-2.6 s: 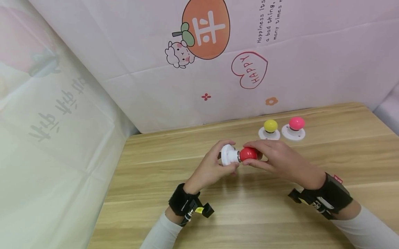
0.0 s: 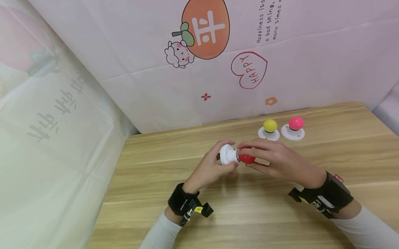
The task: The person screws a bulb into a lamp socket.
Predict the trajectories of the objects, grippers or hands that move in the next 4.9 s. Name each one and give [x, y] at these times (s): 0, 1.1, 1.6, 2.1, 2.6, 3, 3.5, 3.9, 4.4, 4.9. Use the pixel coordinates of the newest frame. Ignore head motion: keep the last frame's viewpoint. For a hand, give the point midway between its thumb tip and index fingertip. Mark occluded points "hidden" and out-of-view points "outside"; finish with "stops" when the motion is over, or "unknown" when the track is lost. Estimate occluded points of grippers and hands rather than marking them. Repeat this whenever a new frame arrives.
red light bulb: [247, 156] [247, 156] [247, 154] [247, 153] [249, 147] [250, 142] [251, 136] [249, 133] [250, 131] [250, 129]
white lamp socket: [228, 155] [228, 155] [228, 155] [232, 157] [238, 153] [242, 150] [245, 144] [245, 142] [246, 140] [246, 138]
right hand: [249, 161] [247, 161] [248, 158] [249, 155] [251, 150] [252, 145] [252, 139] [251, 135] [251, 133] [251, 129]

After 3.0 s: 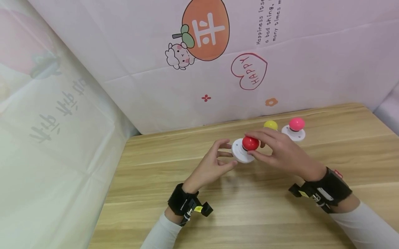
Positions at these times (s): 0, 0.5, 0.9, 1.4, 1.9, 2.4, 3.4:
red light bulb: [251, 143] [251, 137] [249, 134] [250, 132] stops
white lamp socket: [243, 151] [245, 145] [245, 143] [246, 141] stops
right hand: [252, 146] [252, 139] [251, 136] [251, 134] [251, 130] stops

